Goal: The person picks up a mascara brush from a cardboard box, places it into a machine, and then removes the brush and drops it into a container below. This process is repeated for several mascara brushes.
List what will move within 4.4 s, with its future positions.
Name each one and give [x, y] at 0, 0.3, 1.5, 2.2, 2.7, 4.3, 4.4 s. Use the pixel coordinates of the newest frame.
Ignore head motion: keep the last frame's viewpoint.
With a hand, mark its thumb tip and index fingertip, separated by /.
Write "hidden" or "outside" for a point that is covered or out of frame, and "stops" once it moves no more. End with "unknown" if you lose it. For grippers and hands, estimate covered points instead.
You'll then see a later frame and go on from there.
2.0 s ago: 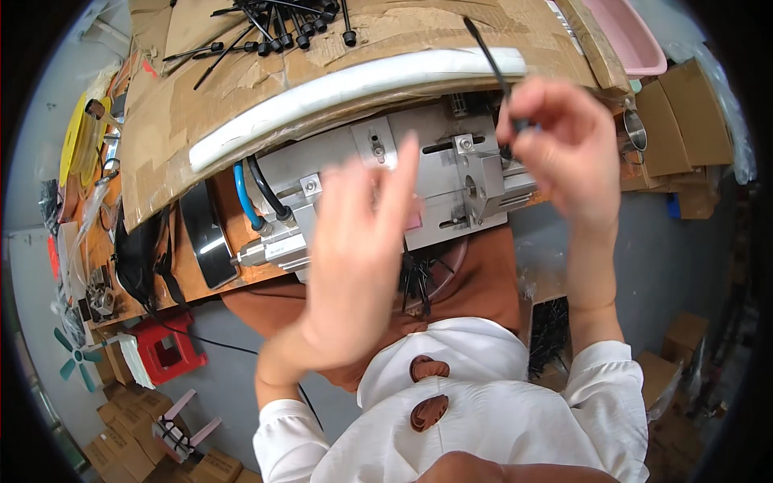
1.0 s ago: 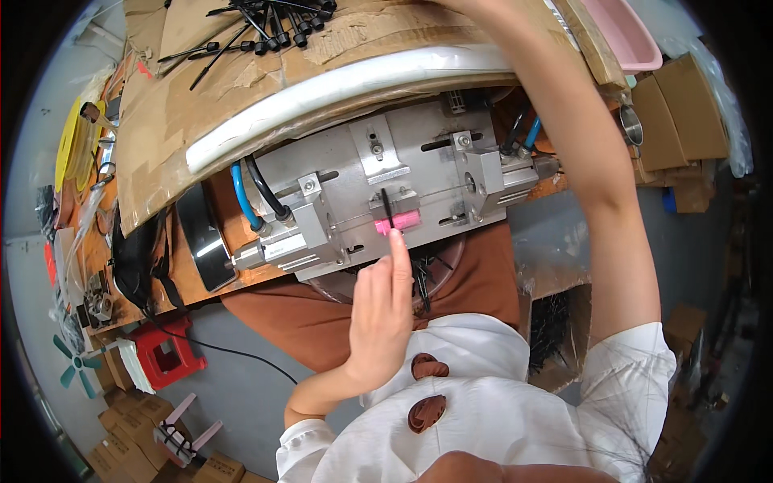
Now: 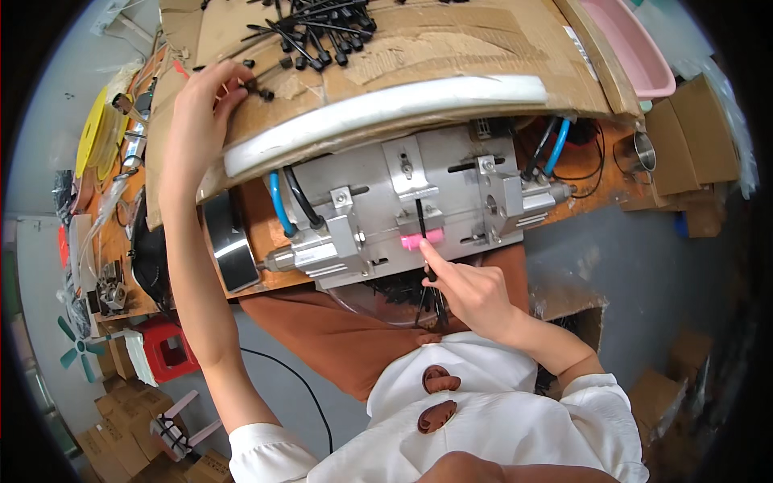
black mascara brush: [251, 87] [245, 109] [414, 231] hidden hidden hidden hidden
black mascara brush: hidden hidden [533, 71] [420, 236] hidden hidden hidden
black mascara brush: [263, 75] [253, 95] [283, 89] [293, 98] [407, 231] hidden hidden
black mascara brush: hidden hidden [228, 82] [228, 82] [228, 82] [245, 127] [257, 135]
left hand: [237, 91]/[242, 74] [248, 99]/[247, 85] [417, 289]/[418, 239] [308, 110]/[290, 85] [403, 293]/[408, 246] [260, 179]/[254, 151] [286, 201]/[278, 169]
right hand: [430, 285]/[423, 241] [464, 156]/[456, 132] [577, 101]/[540, 72] [434, 287]/[424, 243] [437, 28]/[436, 11] [429, 36]/[436, 30] [452, 38]/[456, 33]

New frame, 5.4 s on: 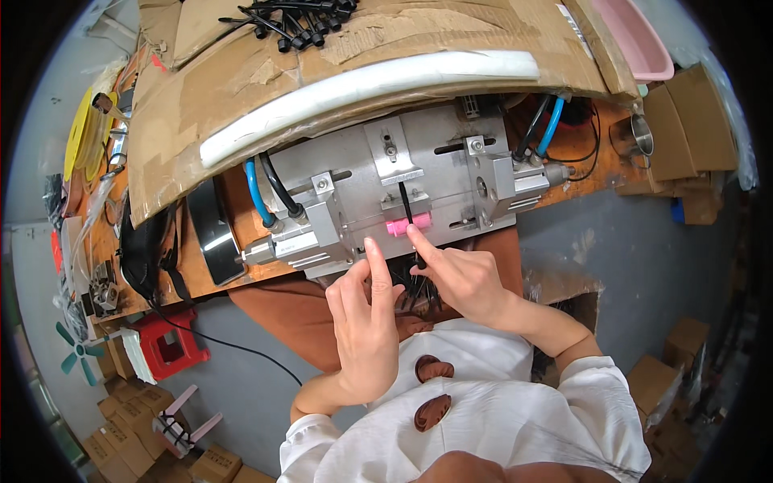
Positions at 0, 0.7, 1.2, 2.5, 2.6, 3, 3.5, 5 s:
black mascara brush: hidden [329, 36] [304, 151] hidden hidden hidden hidden hidden
black mascara brush: hidden hidden hidden [297, 129] [359, 204] [407, 213] hidden hidden
black mascara brush: hidden hidden [392, 35] [392, 35] [354, 41] outside [414, 227] hidden
black mascara brush: hidden hidden hidden [295, 47] [295, 47] [295, 47] [321, 54] [408, 212]
left hand: [389, 290]/[374, 239] [337, 33]/[320, 25] [330, 226]/[327, 170] [327, 221]/[333, 179] [376, 272]/[380, 221] [406, 276]/[411, 221] [337, 57]/[320, 39] [407, 272]/[411, 220]
right hand: [420, 274]/[410, 229] outside outside [430, 159]/[409, 123] [383, 51]/[375, 39] [507, 25]/[499, 7] [421, 278]/[416, 232] outside

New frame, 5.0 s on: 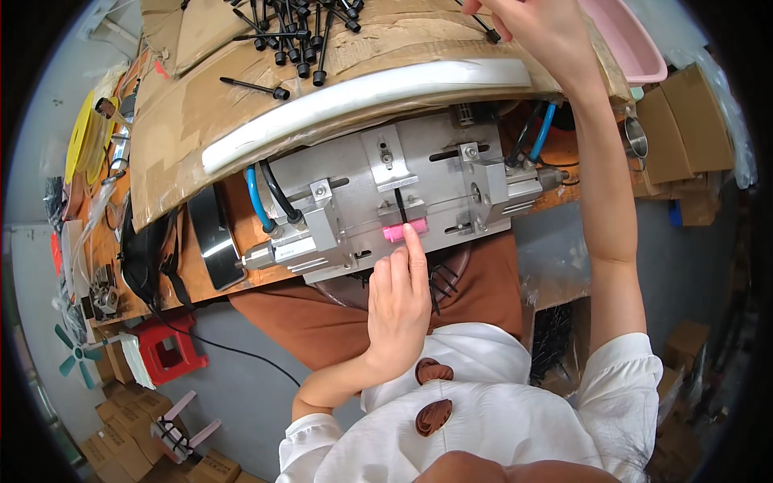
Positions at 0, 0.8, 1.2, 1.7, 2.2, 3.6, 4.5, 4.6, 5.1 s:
black mascara brush: [477, 19] [449, 4] [439, 5] [483, 11] [551, 31] hidden hidden hidden hidden
black mascara brush: hidden hidden [328, 22] [265, 115] [406, 222] hidden hidden hidden hidden
black mascara brush: [254, 86] [254, 86] [254, 86] [254, 86] [254, 86] [413, 219] hidden hidden hidden
black mascara brush: hidden hidden hidden [305, 38] [305, 38] [305, 38] [305, 38] [305, 38] [287, 86]
black mascara brush: hidden hidden hidden hidden hidden [344, 28] [344, 28] [344, 28] [432, 30]
left hand: [403, 278]/[407, 227] [311, 44]/[292, 35] [335, 31]/[313, 21] [308, 191]/[311, 160] [407, 283]/[411, 232] [412, 273]/[412, 228] [283, 82]/[285, 51] [280, 91]/[280, 60] [299, 136]/[300, 50]
right hand: outside [463, 18]/[463, 3] [464, 30]/[460, 22] [517, 21]/[507, 10] [567, 77]/[551, 52] [410, 49]/[390, 34] [421, 278]/[410, 231] [431, 238]/[418, 189] [440, 17]/[431, 11]

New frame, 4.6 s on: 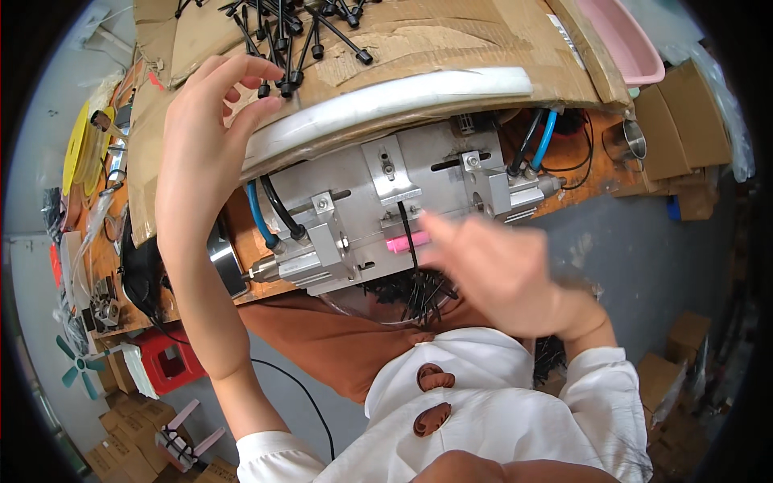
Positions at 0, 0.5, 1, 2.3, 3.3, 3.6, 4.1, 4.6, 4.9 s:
black mascara brush: [304, 51] [282, 100] [408, 230] hidden hidden hidden hidden hidden hidden
black mascara brush: [341, 36] [431, 37] [550, 67] hidden hidden hidden hidden hidden hidden
black mascara brush: hidden hidden hidden [401, 256] [357, 218] [455, 164] hidden hidden hidden
black mascara brush: hidden hidden hidden [341, 229] [370, 237] [463, 177] hidden hidden hidden
black mascara brush: hidden hidden hidden hidden hidden hidden [304, 69] [224, 69] [199, 24]
left hand: [276, 102]/[275, 71] [297, 150]/[295, 61] [407, 290]/[409, 238] [338, 277]/[340, 224] [368, 265]/[369, 253] [333, 189]/[322, 154] [308, 81]/[310, 67] [183, 88]/[201, 76] [143, 51]/[176, 29]
right hand: [433, 248]/[420, 201] [438, 24]/[428, 17] [543, 145]/[541, 116] outside [356, 204]/[349, 191] [480, 142]/[472, 131] outside [414, 27]/[403, 12] [423, 27]/[407, 16]

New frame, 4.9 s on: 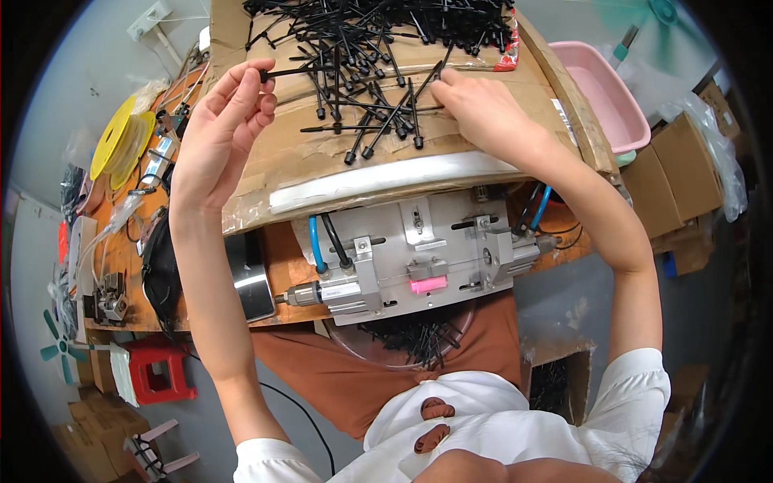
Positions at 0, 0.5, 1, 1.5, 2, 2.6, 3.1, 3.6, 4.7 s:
black mascara brush: [297, 71] [293, 64] [292, 156] [426, 273] [437, 278] hidden hidden hidden hidden
black mascara brush: [444, 62] [562, 54] hidden hidden hidden hidden hidden hidden hidden
black mascara brush: hidden hidden [348, 139] [413, 205] [471, 271] [437, 281] hidden hidden hidden
black mascara brush: hidden hidden hidden [410, 134] [410, 134] [382, 221] [428, 274] hidden hidden
black mascara brush: hidden hidden hidden hidden hidden hidden hidden [401, 94] [460, 274]
left hand: [248, 75]/[273, 67] [276, 106]/[281, 93] [314, 220]/[296, 176] [423, 323]/[428, 278] [397, 245]/[413, 203] [382, 286]/[382, 228] [427, 322]/[429, 280] [393, 104]/[375, 92] [408, 288]/[420, 228]
right hand: [457, 109]/[445, 98] [580, 62]/[568, 44] [350, 122]/[347, 120] [506, 40]/[479, 35] [464, 314]/[469, 275] [464, 222]/[462, 192] [515, 155]/[509, 133] [411, 91]/[402, 80] [455, 324]/[462, 283]

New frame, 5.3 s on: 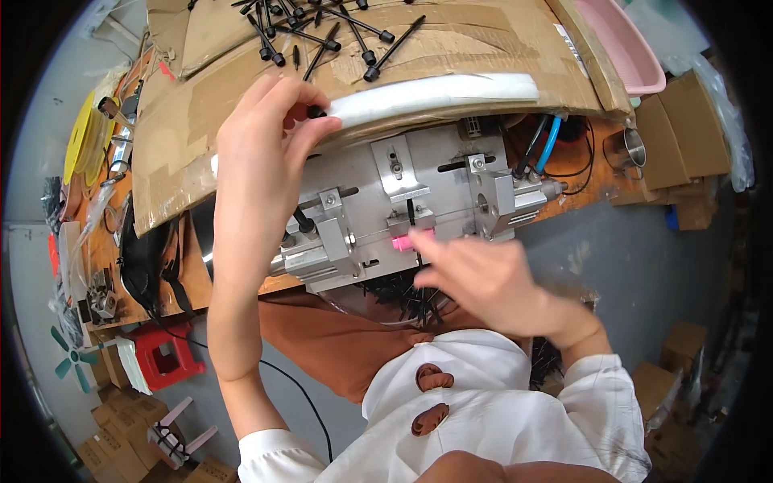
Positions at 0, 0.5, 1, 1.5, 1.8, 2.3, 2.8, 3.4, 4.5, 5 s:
black mascara brush: [312, 112] [410, 238] [424, 232] hidden hidden hidden hidden hidden hidden hidden
black mascara brush: hidden hidden [458, 230] [422, 233] hidden hidden hidden hidden hidden hidden
black mascara brush: hidden hidden hidden [309, 73] [412, 233] [416, 235] hidden hidden hidden hidden
black mascara brush: [356, 34] [356, 34] [356, 34] [356, 34] [393, 82] [460, 192] [418, 232] hidden hidden hidden
black mascara brush: [320, 53] [320, 53] [320, 53] [320, 53] [320, 53] [320, 53] [309, 83] [413, 224] hidden hidden
left hand: [329, 126]/[320, 105] [408, 295]/[413, 249] [391, 190]/[385, 126] [327, 124]/[319, 94] [414, 289]/[416, 242] [360, 181]/[365, 126] [305, 148]/[307, 109] [420, 278]/[422, 231] [368, 283]/[345, 228] [331, 288]/[305, 239]
right hand: [427, 275]/[415, 229] outside [449, 284]/[457, 239] [425, 253]/[420, 200] [367, 19]/[354, 15] [470, 262]/[472, 237] [435, 278]/[420, 244] [391, 26]/[379, 24] [364, 115]/[384, 83] [317, 46]/[334, 38]

